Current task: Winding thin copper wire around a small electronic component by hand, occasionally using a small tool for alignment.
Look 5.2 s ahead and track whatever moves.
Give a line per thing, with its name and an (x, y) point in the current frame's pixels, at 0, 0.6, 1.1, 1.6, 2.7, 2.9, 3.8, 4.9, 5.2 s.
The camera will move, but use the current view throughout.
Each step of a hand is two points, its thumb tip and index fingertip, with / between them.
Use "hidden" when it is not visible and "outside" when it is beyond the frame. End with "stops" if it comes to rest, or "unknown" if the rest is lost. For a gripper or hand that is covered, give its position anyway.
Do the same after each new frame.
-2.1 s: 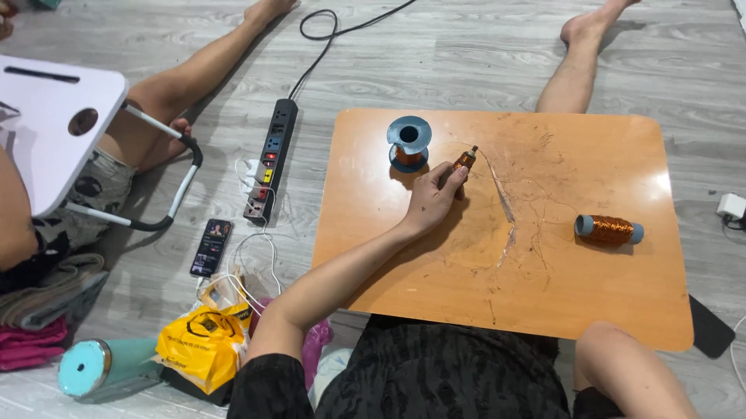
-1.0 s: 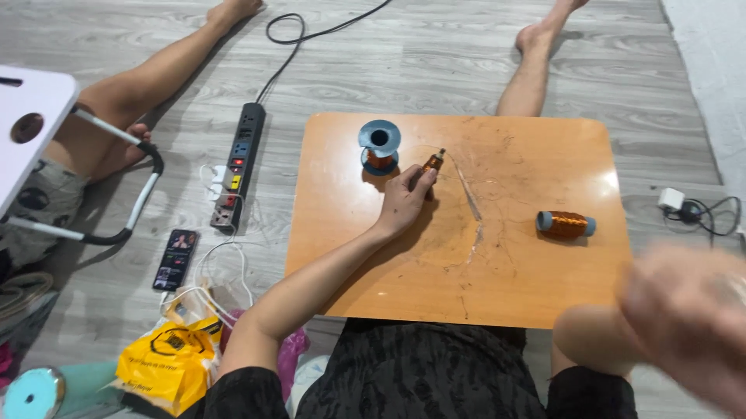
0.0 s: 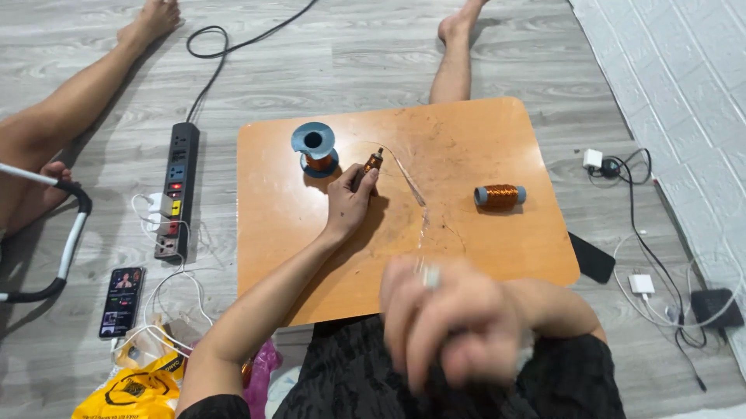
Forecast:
small motor armature with copper windings: (371, 166) (374, 167) (375, 166) (377, 168) (386, 188) (396, 197) (393, 186) (383, 173) (379, 173)
left hand: (377, 169)/(379, 180) (378, 169)/(380, 182) (382, 169)/(384, 182) (384, 170)/(384, 184) (400, 200)/(384, 177) (392, 202)/(384, 190) (386, 178)/(389, 180) (379, 180)/(374, 163) (384, 182)/(373, 162)
right hand: (442, 352)/(413, 359) outside (414, 169)/(425, 139) (391, 180)/(388, 174) (403, 183)/(399, 180) (403, 185)/(400, 183) (401, 178)/(401, 175) (401, 192)/(398, 191) (404, 187)/(398, 186)

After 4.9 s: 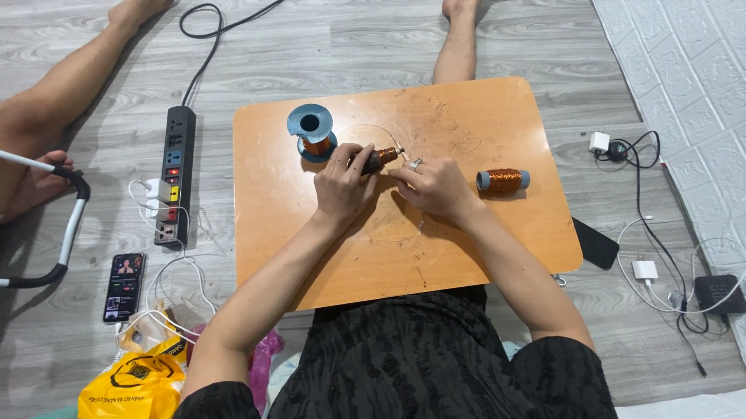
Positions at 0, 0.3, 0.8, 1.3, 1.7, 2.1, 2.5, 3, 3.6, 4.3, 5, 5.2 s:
small motor armature with copper windings: (380, 158) (376, 159) (375, 159) (388, 166) (395, 179) (391, 171) (387, 165) (383, 159) (379, 158) (378, 158) (384, 164) (390, 168)
left hand: (376, 166)/(370, 148) (380, 168)/(369, 147) (384, 169)/(370, 148) (384, 176)/(384, 155) (386, 176)/(393, 166) (390, 174)/(390, 164) (384, 173)/(383, 156) (385, 171)/(377, 150) (389, 168)/(376, 149) (390, 166)/(376, 148) (396, 174)/(387, 151) (398, 179)/(393, 156)
right hand: (398, 178)/(395, 176) (401, 173)/(395, 172) (398, 170)/(393, 169) (410, 176)/(399, 171) (407, 162)/(401, 159) (401, 167)/(398, 163) (398, 170)/(396, 167) (402, 173)/(393, 168) (405, 168)/(393, 171) (405, 165)/(393, 168) (406, 165)/(402, 174) (408, 168)/(400, 167)

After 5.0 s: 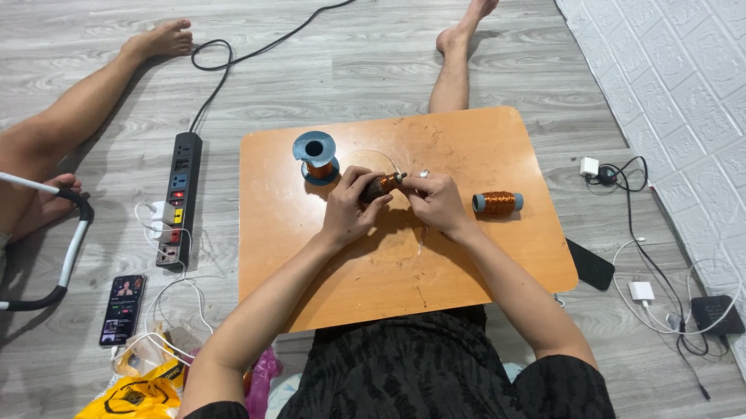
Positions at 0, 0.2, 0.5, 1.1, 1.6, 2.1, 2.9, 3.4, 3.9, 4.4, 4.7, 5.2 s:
small motor armature with copper windings: (381, 185) (387, 189) (395, 198) (392, 193) (384, 188) (381, 183) (380, 185) (384, 188) (393, 198) (393, 195) (387, 192) (383, 189)
left hand: (393, 195)/(384, 173) (394, 200)/(389, 177) (390, 199)/(394, 185) (390, 189)/(391, 185) (380, 192)/(383, 179) (380, 191)/(376, 172) (388, 194)/(376, 173) (390, 199)/(383, 176) (388, 195)/(395, 186) (392, 190)/(390, 187) (387, 186)/(385, 184) (383, 195)/(381, 179)
right hand: (402, 186)/(398, 195) (404, 189)/(397, 188) (405, 175)/(403, 175) (400, 179)/(404, 181) (397, 189)/(398, 189) (398, 192)/(397, 192) (397, 192)/(396, 191) (397, 194)/(398, 194) (401, 178)/(400, 180) (400, 182)/(401, 185) (397, 188)/(397, 191) (396, 190)/(397, 192)

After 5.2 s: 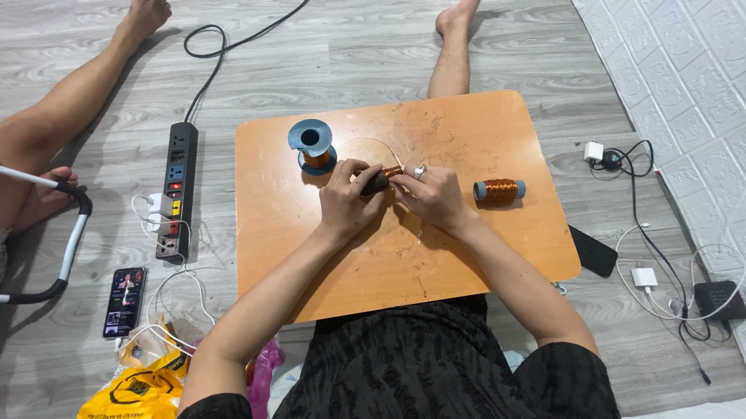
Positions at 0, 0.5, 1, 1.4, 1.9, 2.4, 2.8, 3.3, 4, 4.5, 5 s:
small motor armature with copper windings: (382, 179) (381, 177) (377, 173) (374, 172) (378, 175) (388, 183) (396, 189) (388, 184) (384, 176) stops
left hand: (382, 185)/(381, 168) (385, 185)/(378, 165) (386, 182)/(375, 161) (385, 178)/(374, 159) (384, 179)/(388, 162) (391, 190)/(397, 171) (393, 197)/(395, 175) (387, 192)/(389, 172) (383, 185)/(381, 166) (379, 185)/(378, 164) (384, 182)/(378, 160)
right hand: (396, 179)/(396, 182) (391, 184)/(395, 185) (394, 181)/(397, 183) (395, 182)/(396, 183) (397, 181)/(395, 181) (400, 173)/(398, 173) (405, 163)/(408, 163) (400, 172)/(400, 172) (397, 180)/(397, 181) (394, 184)/(394, 185) (401, 182)/(395, 181)

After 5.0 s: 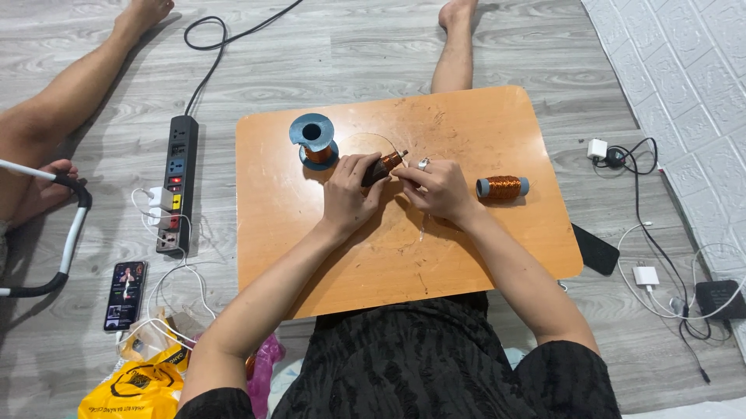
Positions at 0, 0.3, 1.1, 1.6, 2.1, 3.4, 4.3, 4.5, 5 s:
left hand: (387, 177)/(381, 155) (389, 175)/(383, 154) (382, 170)/(386, 157) (372, 163)/(376, 153) (375, 167)/(377, 159) (380, 166)/(381, 158) (375, 185)/(376, 159) (376, 187)/(375, 160) (384, 187)/(378, 164)
right hand: (404, 177)/(398, 176) (407, 177)/(397, 176) (406, 178)/(387, 174) (404, 183)/(383, 171) (408, 186)/(388, 167) (409, 185)/(392, 167) (398, 180)/(390, 173) (398, 182)/(393, 176) (397, 181)/(397, 174)

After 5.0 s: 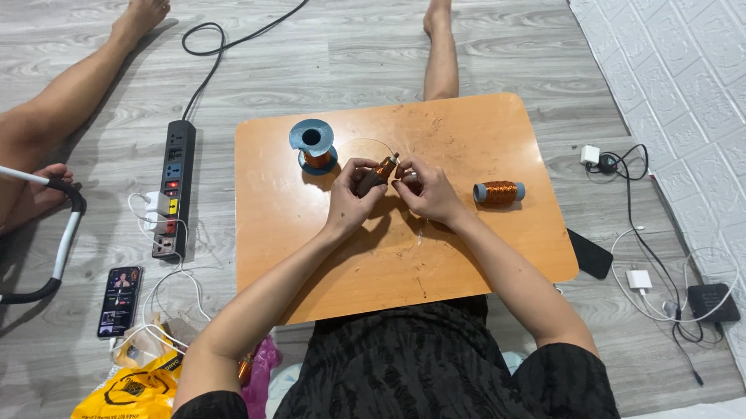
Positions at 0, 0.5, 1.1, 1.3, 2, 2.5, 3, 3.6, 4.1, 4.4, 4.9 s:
small motor armature with copper windings: (380, 173) (383, 183) (396, 200) (396, 197) (381, 179) (373, 173) (369, 172) (380, 183) (392, 203) (391, 195) (363, 169)
left hand: (384, 188)/(378, 165) (393, 196)/(382, 170) (390, 210)/(390, 192) (392, 202)/(388, 192) (381, 191)/(375, 175) (378, 185)/(367, 165) (381, 182)/(366, 163) (388, 193)/(378, 170) (392, 213)/(392, 192) (393, 208)/(393, 187) (374, 175)/(362, 158)
right hand: (397, 182)/(397, 176) (402, 180)/(405, 176) (401, 170)/(402, 170) (403, 170)/(403, 168) (395, 184)/(392, 181) (395, 185)/(391, 182) (401, 181)/(384, 177) (403, 174)/(405, 177) (402, 169)/(402, 168) stops

